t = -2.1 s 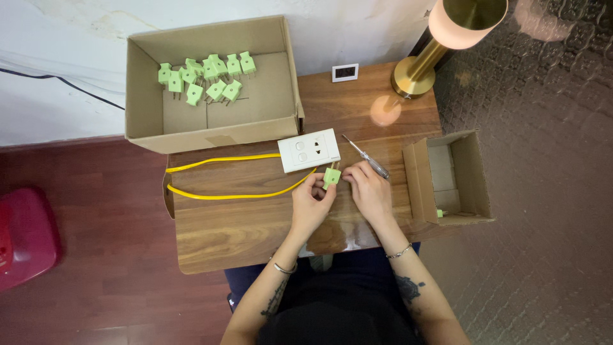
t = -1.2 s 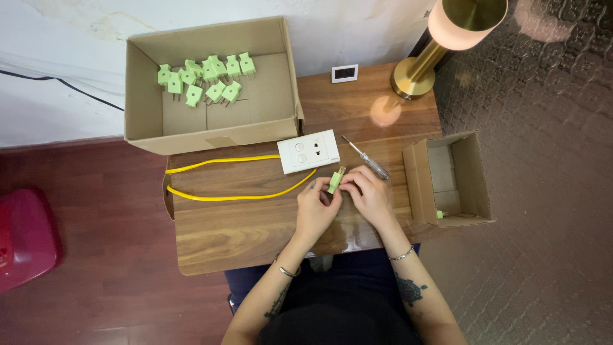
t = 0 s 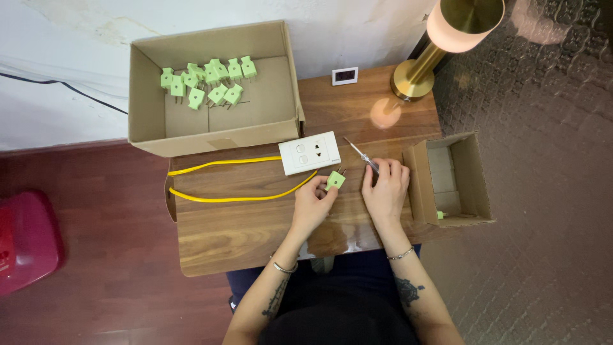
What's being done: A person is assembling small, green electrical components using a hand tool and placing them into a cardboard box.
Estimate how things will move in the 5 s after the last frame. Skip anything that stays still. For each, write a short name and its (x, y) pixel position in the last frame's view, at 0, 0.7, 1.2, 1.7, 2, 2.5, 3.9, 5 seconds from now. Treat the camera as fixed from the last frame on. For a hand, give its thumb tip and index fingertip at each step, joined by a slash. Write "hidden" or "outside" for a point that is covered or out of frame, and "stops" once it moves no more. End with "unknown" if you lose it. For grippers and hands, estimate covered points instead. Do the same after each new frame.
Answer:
clear-handled tester screwdriver: (368, 160) (371, 198) (364, 197) (363, 196) (362, 193) (361, 191) stops
right hand: (367, 168)/(372, 161) (370, 204)/(370, 198) (364, 204)/(362, 199) (364, 204)/(361, 199) (358, 200)/(368, 196) (359, 196)/(361, 189) (359, 192)/(358, 177) (359, 193)/(359, 182)

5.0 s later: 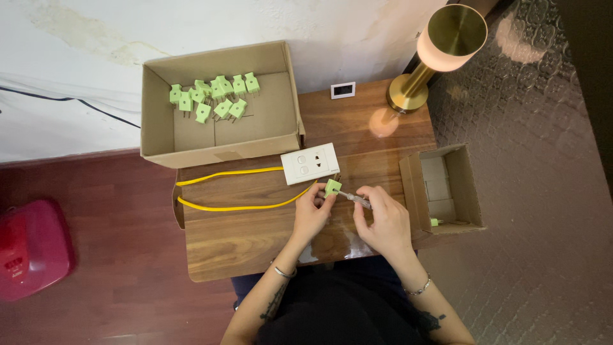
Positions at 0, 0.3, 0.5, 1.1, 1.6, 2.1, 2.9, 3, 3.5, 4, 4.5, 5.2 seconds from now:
right hand: (355, 204)/(354, 194) (352, 202)/(356, 198) (351, 201)/(357, 199) (352, 200)/(356, 196) (356, 204)/(356, 193) (354, 201)/(356, 193) (350, 203)/(353, 203) (351, 206)/(353, 202) (351, 204)/(353, 198) (354, 204)/(354, 193) (354, 206)/(356, 200) (348, 202)/(361, 206)

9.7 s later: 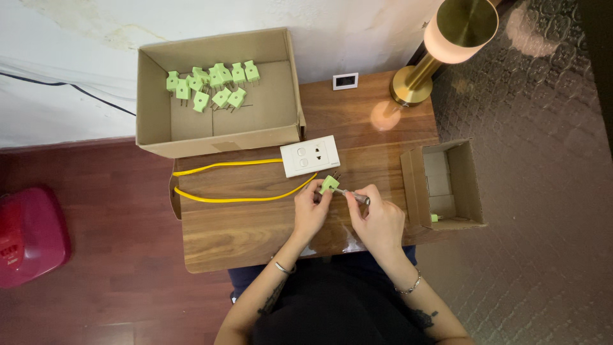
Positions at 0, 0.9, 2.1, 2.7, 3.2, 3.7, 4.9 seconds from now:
green electrical plug: (329, 183) (331, 184) (336, 186) (460, 192) hidden hidden (450, 212)
clear-handled tester screwdriver: (352, 195) (355, 194) (358, 165) stops
left hand: (326, 191)/(326, 184) (326, 190)/(326, 184) (333, 194)/(330, 183) (444, 200)/(445, 184) (450, 205)/(450, 205) (449, 209)/(450, 209) (249, 83)/(247, 83)
right hand: (345, 195)/(356, 197) (351, 195)/(360, 197) (356, 174)/(362, 166) (353, 172)/(363, 161) (357, 170)/(363, 158) (357, 169)/(364, 158) (354, 172)/(359, 160)

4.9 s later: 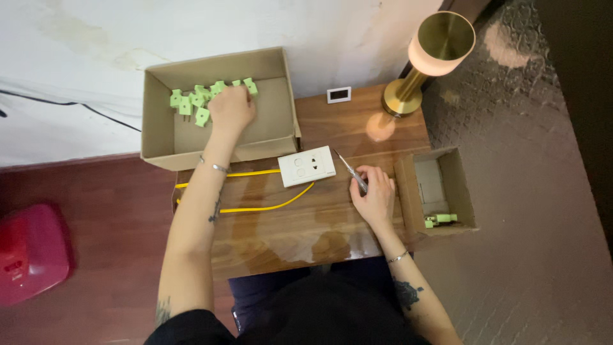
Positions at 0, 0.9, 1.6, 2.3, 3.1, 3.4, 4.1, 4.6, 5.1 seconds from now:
clear-handled tester screwdriver: (352, 172) (352, 172) (352, 172) (352, 172) (352, 172) (357, 173) (362, 187) (356, 192) (345, 189)
green electrical plug: hidden (246, 114) (290, 136) (322, 197) (332, 197) stops
left hand: (250, 100)/(248, 100) (243, 121)/(235, 109) (283, 151)/(282, 125) (319, 206)/(323, 186) (330, 202)/(328, 188) stops
right hand: (351, 182)/(356, 170) (353, 183)/(357, 172) (352, 184)/(355, 174) (352, 182)/(355, 173) (353, 182)/(358, 173) (354, 180)/(361, 177) (357, 190)/(364, 186) (343, 190)/(348, 188) (332, 186)/(338, 185)

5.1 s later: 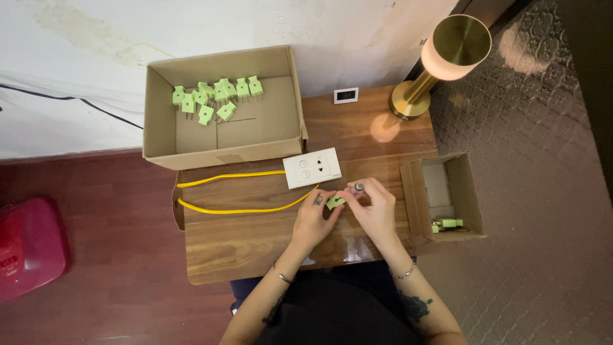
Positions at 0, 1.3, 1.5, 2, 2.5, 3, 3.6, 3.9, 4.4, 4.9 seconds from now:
clear-handled tester screwdriver: (351, 192) (340, 194) (345, 195) (343, 192) (344, 191) (344, 198) stops
right hand: (339, 189)/(345, 188) (329, 199)/(329, 195) (339, 198)/(329, 193) (333, 198)/(343, 190) (340, 191)/(338, 191) (333, 207)/(335, 190) (342, 195)/(326, 187) (327, 213)/(331, 192) (338, 199)/(328, 187) (337, 201)/(333, 195)

